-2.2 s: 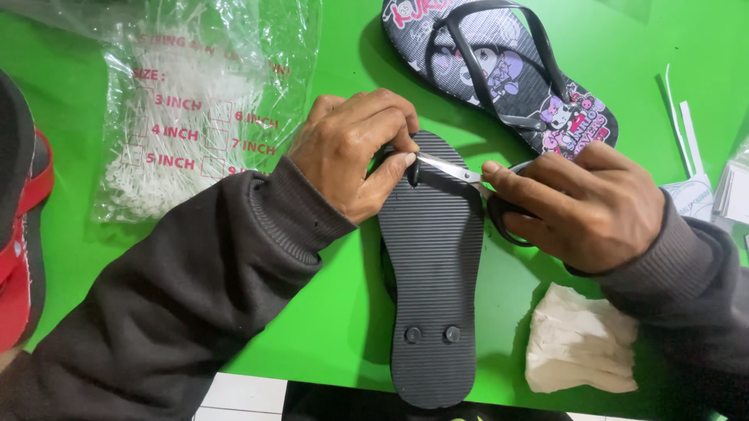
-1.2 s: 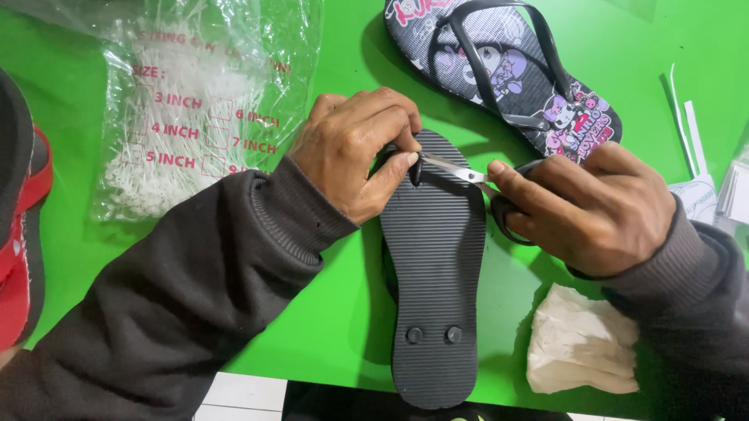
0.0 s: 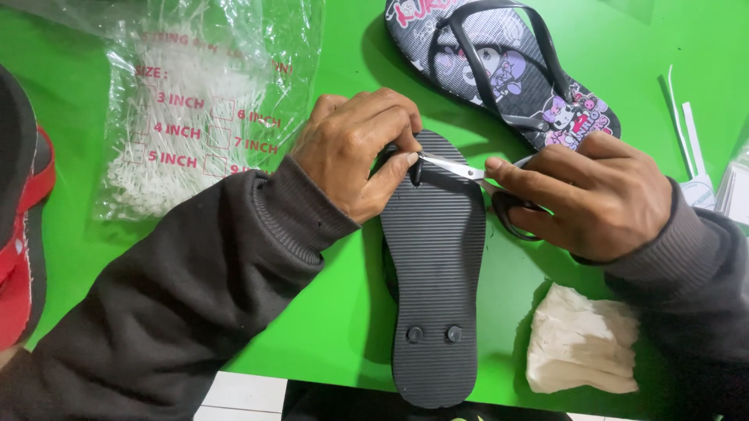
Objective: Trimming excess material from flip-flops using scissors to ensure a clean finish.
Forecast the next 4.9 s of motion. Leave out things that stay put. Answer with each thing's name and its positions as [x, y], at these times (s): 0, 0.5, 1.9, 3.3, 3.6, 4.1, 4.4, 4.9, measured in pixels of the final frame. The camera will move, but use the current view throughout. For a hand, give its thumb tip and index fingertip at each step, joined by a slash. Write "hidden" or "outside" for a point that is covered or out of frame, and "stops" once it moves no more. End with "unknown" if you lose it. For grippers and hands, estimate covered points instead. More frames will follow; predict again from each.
black-handled scissors: [485, 177] [486, 175] [482, 185] [486, 184] [485, 187] [556, 173] [582, 179] [557, 187]
left hand: [409, 157]/[404, 153] [407, 159]/[405, 153] [408, 161]/[404, 153] [408, 161]/[404, 154] [407, 161]/[405, 154] [414, 167]/[414, 158] [436, 172]/[419, 162] [428, 177]/[426, 173]
right hand: [503, 199]/[494, 165] [509, 193]/[497, 158] [490, 210]/[488, 160] [509, 201]/[498, 163] [506, 204]/[495, 168] [550, 202]/[568, 162] [567, 215]/[595, 167] [552, 220]/[569, 177]

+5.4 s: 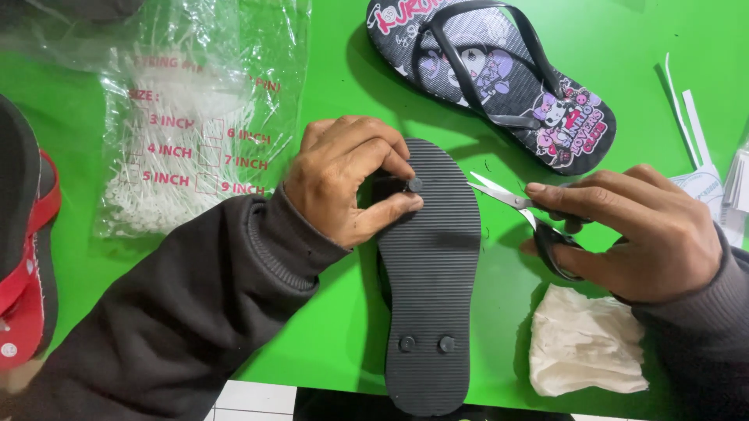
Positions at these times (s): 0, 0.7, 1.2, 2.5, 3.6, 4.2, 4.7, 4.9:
black-handled scissors: [527, 206] [499, 225] [496, 227] [495, 226] [495, 229] [496, 226] [487, 235] [484, 236]
left hand: [424, 194]/[401, 178] [432, 197]/[429, 194] [430, 197]/[427, 194] [431, 198]/[427, 195] [430, 198]/[423, 195] [430, 197]/[421, 196] [421, 200]/[416, 200] [423, 201]/[414, 205]
right hand: [539, 228]/[537, 190] [513, 250]/[504, 210] [519, 248]/[504, 214] [507, 253]/[502, 213] [517, 252]/[509, 217] [516, 241]/[506, 213] [489, 274]/[493, 221] [486, 272]/[491, 223]

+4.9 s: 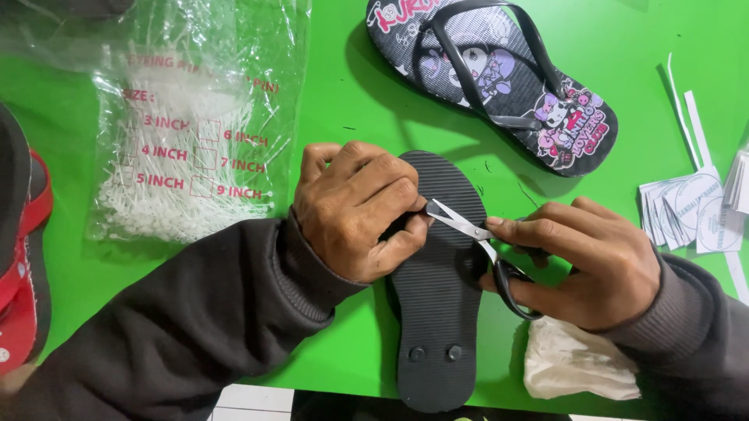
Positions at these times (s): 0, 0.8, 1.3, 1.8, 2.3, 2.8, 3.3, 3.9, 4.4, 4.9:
black flip-flop with ribbed sole and cartoon print: [435, 281] [439, 283] [442, 285] [444, 286] stops

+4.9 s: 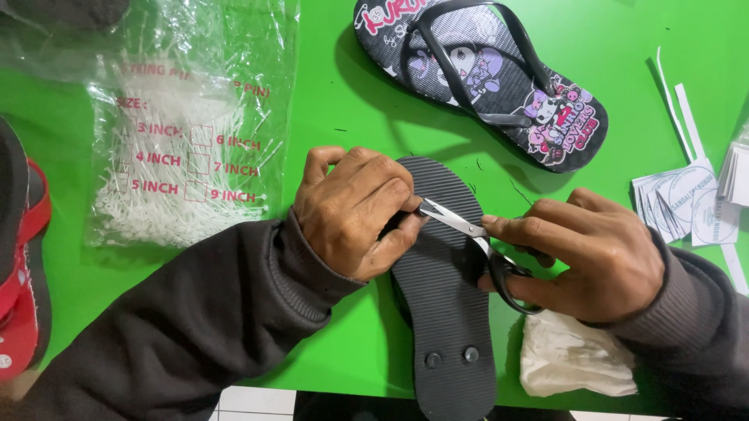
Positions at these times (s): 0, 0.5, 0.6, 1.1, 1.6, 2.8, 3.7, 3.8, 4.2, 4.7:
black flip-flop with ribbed sole and cartoon print: [440, 285] [440, 285] [440, 285] [438, 282] [429, 261] [362, 192] [417, 211] [421, 209] [449, 212] [456, 215]
black-handled scissors: [482, 234] [485, 231] [488, 225] [509, 193] [514, 179] [487, 232] [576, 251] [580, 249] [601, 252] [602, 279]
left hand: [417, 207]/[406, 205] [419, 206]/[408, 207] [416, 205]/[411, 202] [434, 204]/[439, 196] [411, 181]/[417, 162] [312, 187]/[297, 141] [459, 234]/[435, 185] [469, 251]/[434, 189] [418, 202]/[422, 199] [422, 211]/[423, 213]
right hand: [487, 276]/[488, 223] [506, 257]/[493, 222] [504, 259]/[495, 216] [504, 240]/[518, 185] [506, 236]/[521, 174] [476, 316]/[470, 238] [560, 255]/[588, 230] [574, 248]/[594, 222] [604, 299]/[622, 223] [613, 308]/[615, 249]

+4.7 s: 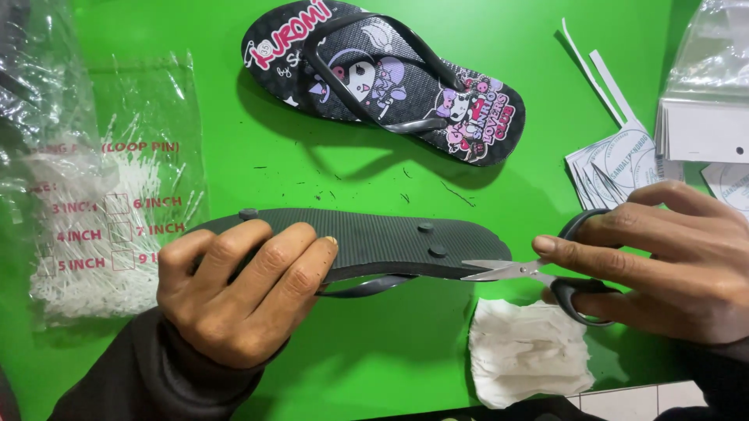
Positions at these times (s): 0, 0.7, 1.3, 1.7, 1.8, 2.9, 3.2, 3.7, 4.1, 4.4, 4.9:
black flip-flop with ribbed sole and cartoon print: [357, 244] [350, 248] [342, 253] [341, 252] [341, 252] [334, 254] [334, 254] stops
black-handled scissors: [536, 270] [533, 279] [516, 285] [515, 286] [516, 285] [498, 281] [497, 283] [497, 282] [492, 282] [493, 282] [486, 282]
left hand: [314, 251]/[329, 246] [311, 252]/[329, 247] [311, 249]/[323, 248] [308, 248]/[324, 248] [308, 250]/[324, 249] [305, 251]/[321, 250] [303, 252]/[320, 250] stops
right hand: [554, 296]/[540, 240] [560, 297]/[533, 254] [546, 316]/[517, 262] [553, 317]/[520, 264] [544, 316]/[517, 264] [522, 311]/[504, 263] [519, 311]/[500, 264] [518, 313]/[503, 265] [528, 316]/[501, 265] [516, 312]/[497, 263] [514, 314]/[493, 265]

